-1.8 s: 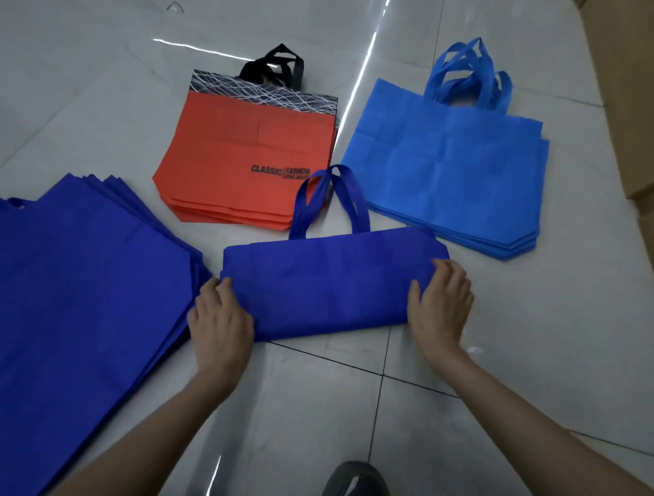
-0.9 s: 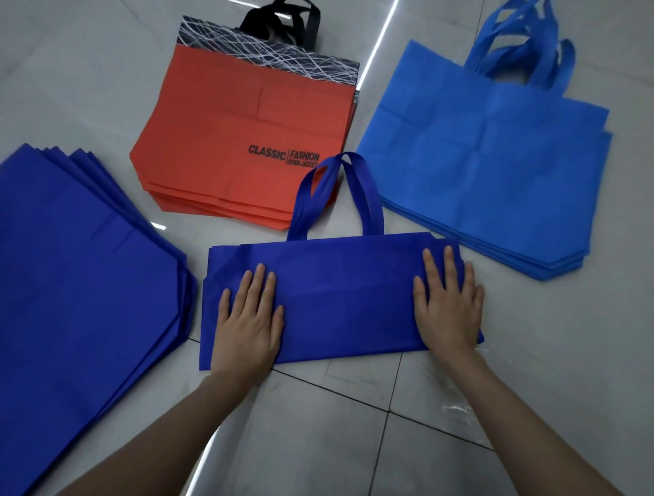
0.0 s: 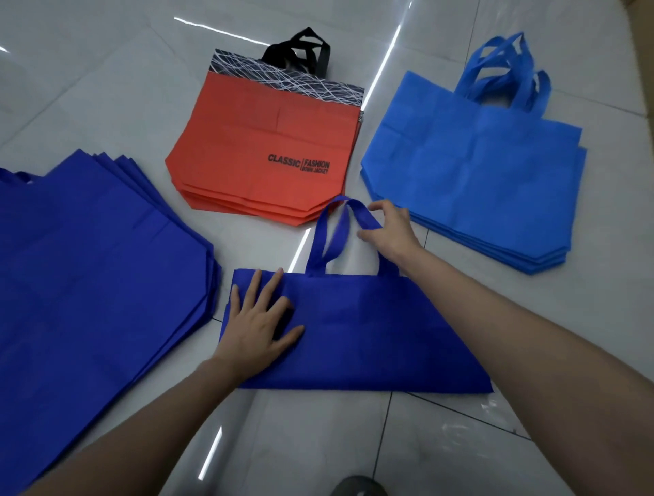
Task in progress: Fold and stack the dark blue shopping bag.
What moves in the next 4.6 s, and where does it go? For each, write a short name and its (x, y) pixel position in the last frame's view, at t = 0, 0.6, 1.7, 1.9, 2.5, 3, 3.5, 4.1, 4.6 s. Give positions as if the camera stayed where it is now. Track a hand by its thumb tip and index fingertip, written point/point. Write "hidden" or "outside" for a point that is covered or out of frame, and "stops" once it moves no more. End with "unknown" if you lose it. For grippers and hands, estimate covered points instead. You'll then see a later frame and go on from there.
dark blue shopping bag: (353, 330) (357, 350) (345, 344) (361, 331) (368, 336) (376, 339) (396, 272) (387, 263) (388, 268)
left hand: (304, 326)/(291, 312) (309, 340)/(300, 287) (320, 288)/(309, 305) (325, 292)/(328, 303) (330, 311)/(329, 315) (332, 328)/(344, 290) (337, 271)/(309, 302) (360, 288)/(354, 258) (357, 289)/(350, 255)
right hand: (358, 229)/(370, 208) (387, 239)/(401, 214) (398, 352)/(369, 317) (406, 332)/(379, 313) (419, 369)/(384, 324) (401, 350)/(388, 326) (428, 289)/(420, 318) (378, 289)/(384, 259) (403, 289)/(415, 255)

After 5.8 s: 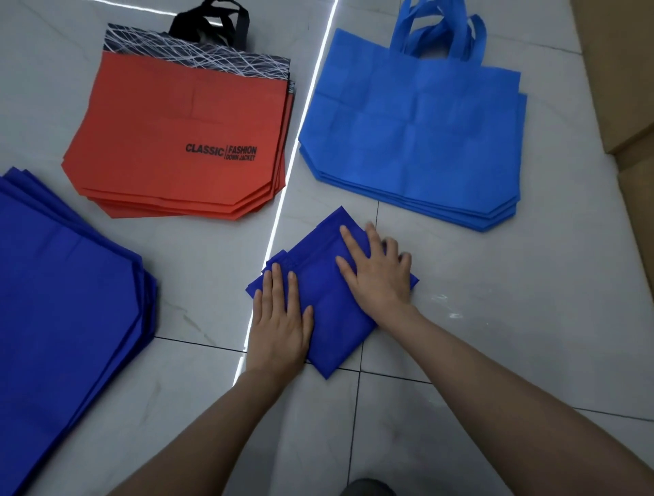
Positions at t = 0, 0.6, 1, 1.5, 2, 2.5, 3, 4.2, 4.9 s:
dark blue shopping bag: (329, 289) (404, 333) (557, 343) outside (600, 357) stops
dark blue shopping bag: (51, 312) (51, 312) (51, 312) (51, 312) (51, 312) outside (233, 302) (305, 256) (323, 283)
left hand: (306, 301)/(287, 278) (346, 334)/(352, 298) (444, 365)/(433, 320) (456, 386)/(432, 329) (197, 340)/(164, 296) (144, 354)/(149, 346) (280, 440)/(259, 347) (190, 322)/(206, 310) (202, 308)/(181, 304)
right hand: (342, 256)/(350, 221) (387, 368)/(400, 323) (471, 325)/(494, 298) (554, 330)/(591, 315) (285, 308)/(277, 292) (222, 317)/(230, 302) (376, 305)/(374, 305) (445, 335)/(430, 305) (437, 274)/(449, 293)

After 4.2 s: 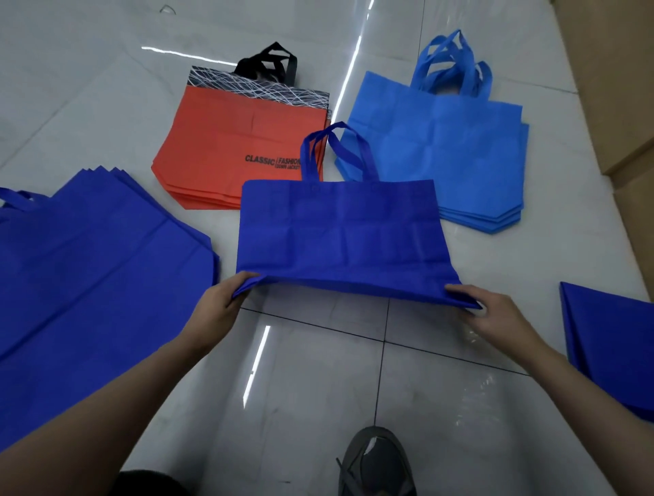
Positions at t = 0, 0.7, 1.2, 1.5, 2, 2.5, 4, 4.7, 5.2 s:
dark blue shopping bag: (342, 240) (354, 266) (355, 259) (353, 258) (350, 262) (350, 259) (362, 259) (343, 293) (369, 232)
left hand: (251, 285)/(263, 276) (255, 281)/(237, 277) (291, 285)/(279, 264) (292, 281)/(279, 259) (397, 285)/(396, 264) (311, 264)/(298, 237) (348, 219)/(334, 212) (305, 271)/(306, 286) (323, 255)/(315, 269)
right hand: (458, 313)/(445, 287) (451, 265)/(461, 283) (298, 278)/(292, 258) (374, 260)/(374, 235) (402, 256)/(405, 232) (399, 254)/(403, 235) (344, 317)/(359, 286) (373, 332)/(360, 291) (383, 268)/(386, 296)

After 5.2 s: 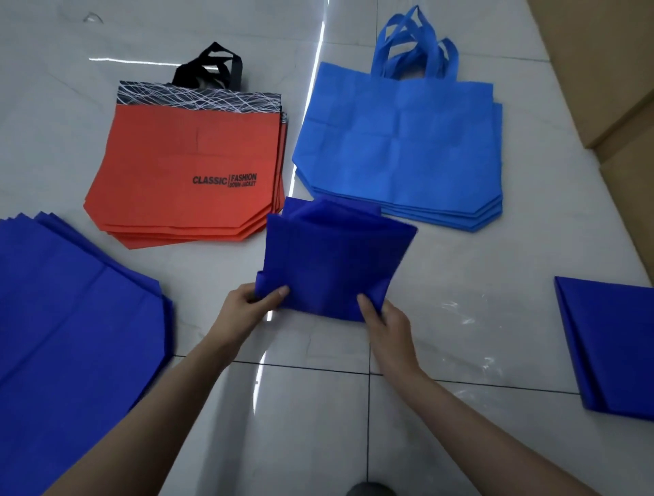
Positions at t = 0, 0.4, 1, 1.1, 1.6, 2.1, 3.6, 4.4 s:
dark blue shopping bag: (332, 261) (324, 249) (324, 287) (326, 290) (311, 309) (315, 322) outside (623, 364)
left hand: (288, 287)/(282, 303) (287, 269)/(265, 269) (278, 300)/(263, 288) (278, 298)/(266, 283) (297, 325)/(279, 301) (280, 319)/(275, 305) (458, 386)/(437, 323) (231, 366)/(221, 330)
right hand: (358, 293)/(366, 321) (364, 263)/(374, 282) (327, 329)/(331, 303) (335, 325)/(341, 308) (314, 306)/(312, 277) (350, 297)/(368, 274) (568, 348)/(584, 308) (307, 352)/(299, 330)

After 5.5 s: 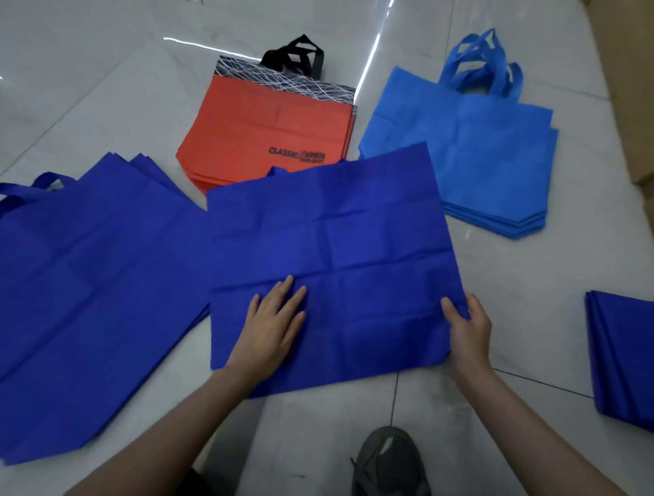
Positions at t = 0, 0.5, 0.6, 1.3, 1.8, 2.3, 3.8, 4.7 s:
dark blue shopping bag: (332, 271) (372, 279) (371, 280) (377, 274) (372, 264) (387, 263) (374, 295) (357, 352)
left hand: (303, 311)/(304, 286) (326, 310)/(321, 294) (326, 312)/(322, 294) (291, 282)/(269, 294) (288, 254)/(269, 278) (306, 246)/(288, 259) (354, 288)/(347, 264) (337, 281)/(313, 281)
right hand: (444, 299)/(441, 292) (379, 327)/(373, 300) (365, 337)/(354, 306) (413, 358)/(399, 316) (465, 326)/(466, 327) (495, 273)/(497, 299) (446, 268)/(460, 246) (399, 268)/(409, 269)

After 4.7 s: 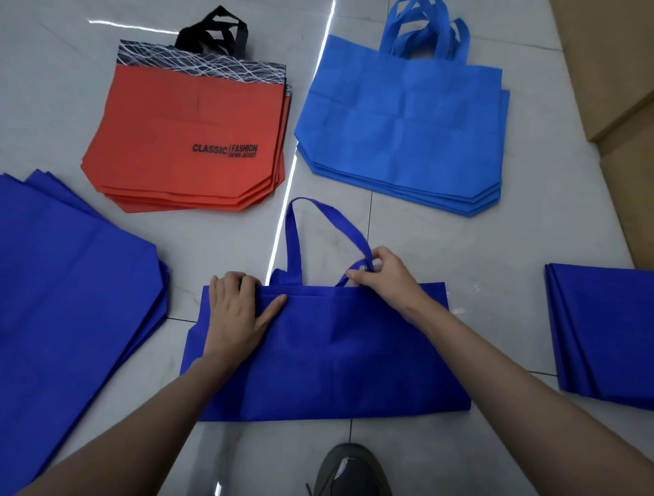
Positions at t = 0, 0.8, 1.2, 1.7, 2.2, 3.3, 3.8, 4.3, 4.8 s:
dark blue shopping bag: (327, 350) (344, 324) (340, 330) (338, 327) (332, 328) (328, 330) (315, 313) (344, 243) (341, 238)
left hand: (279, 291)/(256, 293) (276, 283)/(271, 280) (290, 329)/(275, 299) (292, 318)/(278, 286) (286, 322)/(278, 294) (326, 274)/(307, 287) (290, 268)/(284, 282) (308, 268)/(307, 267) (312, 251)/(279, 247)
right hand: (346, 267)/(359, 266) (315, 323)/(309, 295) (346, 316)/(342, 283) (345, 238)/(368, 213) (327, 211)/(323, 190) (363, 348)/(343, 336) (356, 344)/(335, 298) (373, 277)/(363, 290) (375, 253)/(403, 242)

